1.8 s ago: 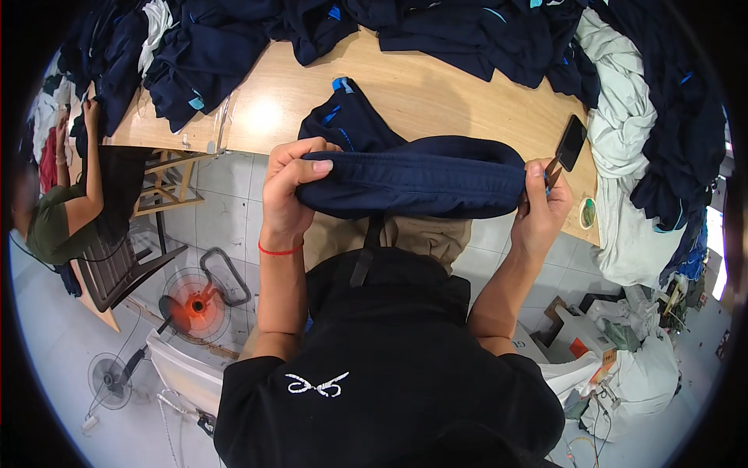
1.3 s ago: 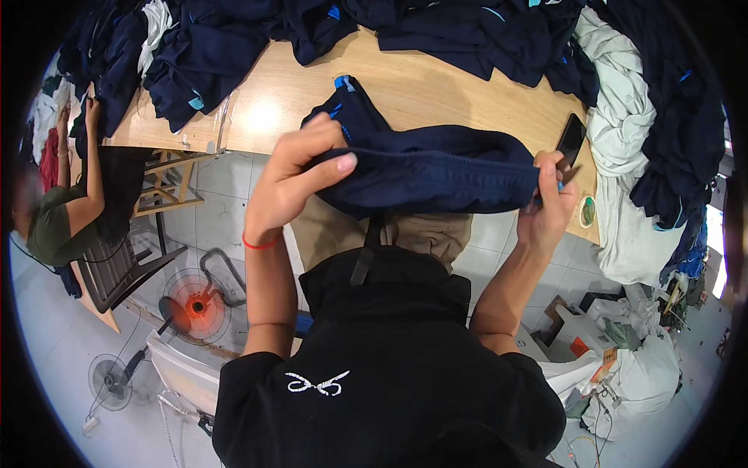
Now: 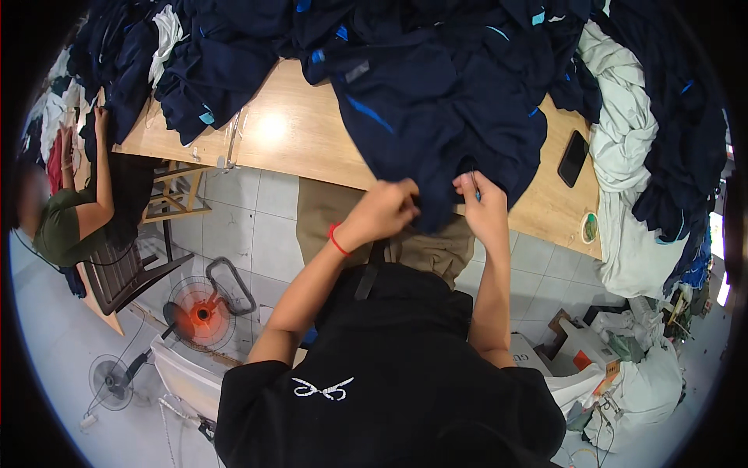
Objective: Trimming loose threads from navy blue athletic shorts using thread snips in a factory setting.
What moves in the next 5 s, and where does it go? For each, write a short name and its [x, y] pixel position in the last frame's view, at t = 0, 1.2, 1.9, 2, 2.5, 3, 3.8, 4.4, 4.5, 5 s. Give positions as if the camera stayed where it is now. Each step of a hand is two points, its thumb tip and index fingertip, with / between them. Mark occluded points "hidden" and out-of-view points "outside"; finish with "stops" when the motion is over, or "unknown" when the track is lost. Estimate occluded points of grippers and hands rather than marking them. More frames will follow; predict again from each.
navy blue athletic shorts: [438, 129] [426, 142] [439, 151] stops
blue-handled thread snips: [477, 193] [485, 180] [574, 202] [583, 197] [583, 162] [575, 173] [560, 191] [573, 191] [578, 186] [581, 167]
left hand: [413, 211]/[415, 203] [277, 130]/[278, 132] [309, 148]/[303, 143] [323, 150]/[321, 141] [329, 149]/[324, 138] stops
right hand: [466, 175]/[461, 182] [465, 170]/[482, 159] [573, 191]/[567, 185] [586, 187]/[582, 181] [581, 158]/[581, 152] [561, 164]/[586, 172] [555, 192]/[562, 182] [572, 186]/[577, 178] [576, 183]/[581, 174] [579, 165]/[580, 160]

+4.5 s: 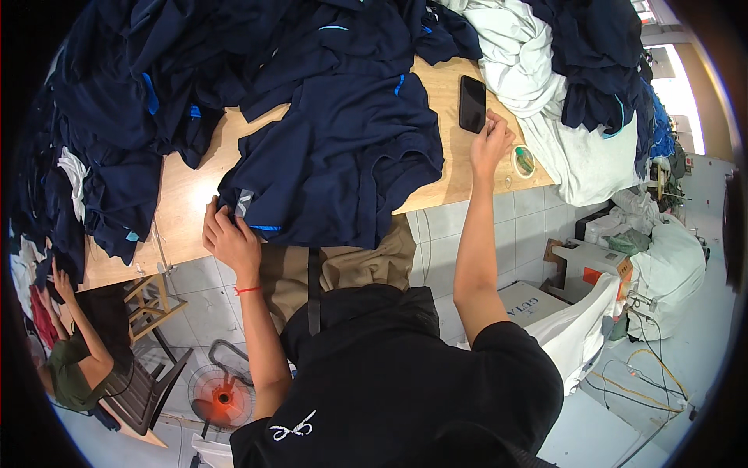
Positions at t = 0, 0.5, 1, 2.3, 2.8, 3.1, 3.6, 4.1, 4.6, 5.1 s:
navy blue athletic shorts: [335, 164] [335, 165] [329, 167] [326, 177] [351, 166] [347, 174] [331, 185] [325, 182] [314, 192] [310, 180]
blue-handled thread snips: [490, 129] [484, 109] [471, 181] [384, 221] [359, 218] [395, 191] [401, 201] [438, 182] [462, 176] [445, 139]
left hand: [236, 215]/[228, 208] [237, 215]/[229, 208] [228, 219]/[223, 218] [244, 142]/[235, 142] [317, 222]/[319, 206] [276, 195]/[267, 186] [226, 242]/[224, 233] [249, 228]/[232, 217] [191, 210]/[180, 207] [238, 139]/[227, 131]
right hand: [486, 127]/[488, 116] [482, 108]/[480, 102] [461, 170]/[454, 170] [373, 228]/[384, 229] [334, 220]/[339, 203] [369, 197]/[369, 197] [388, 188]/[382, 198] [415, 178]/[409, 175] [437, 169]/[440, 161] [426, 130]/[423, 121]

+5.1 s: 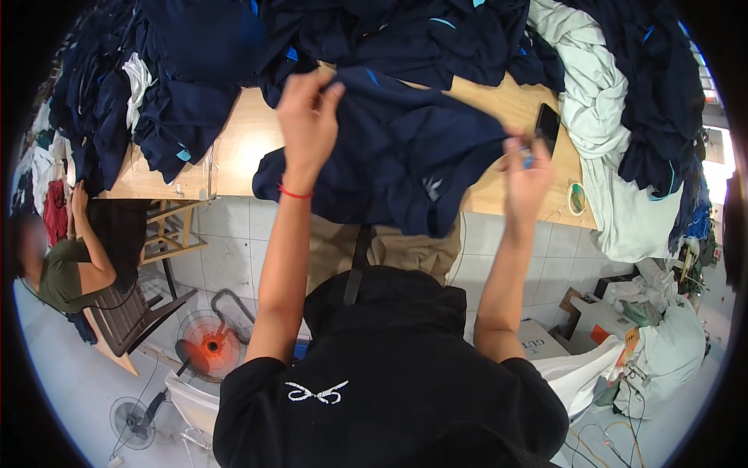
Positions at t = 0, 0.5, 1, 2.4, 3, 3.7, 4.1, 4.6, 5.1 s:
navy blue athletic shorts: [392, 152] [362, 125] [357, 140] [376, 147] [373, 150] [381, 192] [394, 166] [395, 160] [397, 158]
blue-handled thread snips: [526, 153] [518, 180] [469, 176] [505, 172] [504, 170] [572, 197] [525, 157] [513, 176] [531, 170]
left hand: [337, 90]/[329, 78] [266, 163]/[266, 153] [277, 203]/[258, 195] [247, 160]/[255, 165] [241, 178]/[268, 169] [228, 223]/[231, 207] [239, 139]/[285, 125] [296, 181]/[292, 160] [283, 159]/[273, 147]
right hand: [511, 140]/[510, 131] [502, 175]/[498, 172] [447, 175]/[454, 177] [491, 163]/[491, 165] [488, 160]/[489, 163] [547, 189]/[549, 169] [512, 143]/[508, 141] [488, 173]/[496, 163] [513, 156]/[518, 150]

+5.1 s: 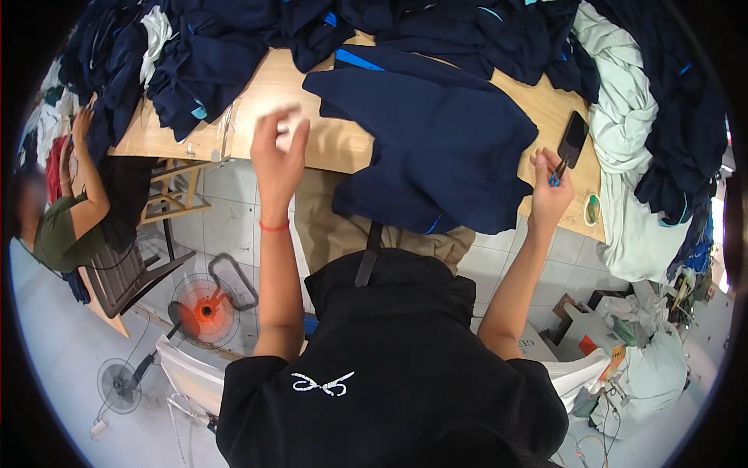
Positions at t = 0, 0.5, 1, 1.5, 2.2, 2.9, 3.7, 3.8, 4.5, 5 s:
navy blue athletic shorts: [430, 140] [429, 145] [423, 144] [415, 132] [414, 155] [417, 139] stops
blue-handled thread snips: [557, 173] [507, 204] [575, 171] [543, 194] [577, 208] [595, 172] hidden hidden hidden [598, 169]
left hand: [309, 126]/[300, 112] [349, 207]/[342, 197] [300, 102]/[288, 85] [301, 167]/[288, 161] [271, 179]/[255, 171] [345, 154]/[332, 114] unknown
right hand: [542, 156]/[546, 151] [494, 207]/[510, 206] [557, 159]/[559, 159] [529, 184]/[527, 185] [564, 206]/[572, 184] [595, 161]/[587, 158] [595, 143]/[590, 145] [594, 143]/[589, 144] [591, 139]/[586, 140] [594, 159]/[586, 157]

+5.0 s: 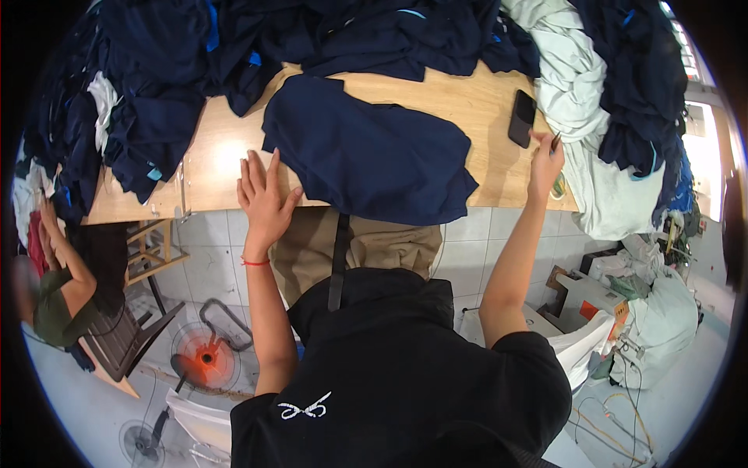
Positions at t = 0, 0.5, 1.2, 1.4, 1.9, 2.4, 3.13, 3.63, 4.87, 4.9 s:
navy blue athletic shorts: [368, 154] [369, 152] [363, 155] [363, 155] [370, 148] [343, 130] [310, 154] [311, 155] [350, 165] [350, 165]
blue-handled thread snips: [554, 144] [487, 194] [518, 142] [523, 176] [499, 167] [498, 168] [500, 167] [364, 169] [449, 191] [448, 189]
left hand: [297, 187]/[276, 154] [270, 165]/[259, 148] [259, 123]/[247, 115] [265, 172]/[255, 162] [352, 195]/[345, 168] [263, 119]/[256, 111] [283, 184]/[270, 165] [300, 196]/[298, 190] [254, 191]/[273, 173] [258, 191]/[276, 174]
right hand: [548, 135]/[540, 135] [463, 191]/[472, 193] [500, 133]/[502, 127] [506, 162]/[503, 162] [490, 155]/[483, 154] [492, 157]/[485, 156] [494, 155]/[487, 154] [348, 171]/[361, 162] [464, 166]/[441, 155] [462, 165]/[438, 155]

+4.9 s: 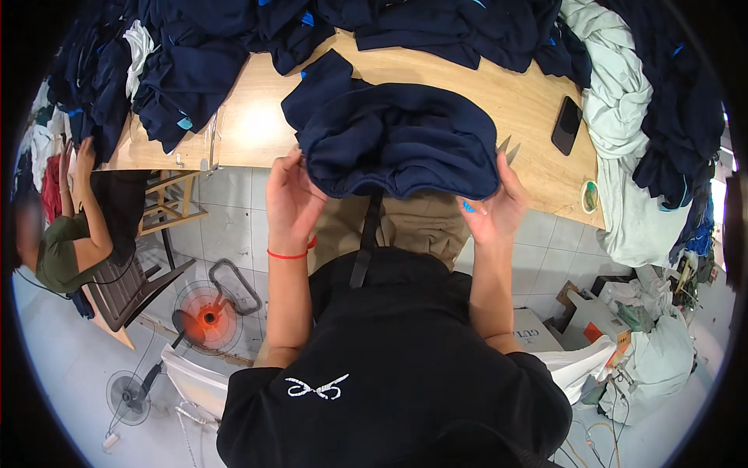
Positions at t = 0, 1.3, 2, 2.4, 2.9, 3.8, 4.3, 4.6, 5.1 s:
navy blue athletic shorts: [395, 138] [383, 148] [395, 150] [633, 43] hidden hidden hidden hidden hidden
blue-handled thread snips: [491, 179] [513, 179] [426, 193] hidden [704, 137] outside [457, 151] [567, 160] [481, 136]
navy blue athletic shorts: hidden hidden hidden hidden hidden outside [377, 85] [441, 153] [369, 124]
left hand: [293, 152]/[314, 137] [271, 154]/[294, 168] [372, 158]/[381, 148] [259, 147]/[264, 134] [259, 151]/[259, 138] unknown
right hand: [507, 157]/[486, 143] [540, 156]/[524, 145] [412, 192]/[393, 145] unknown

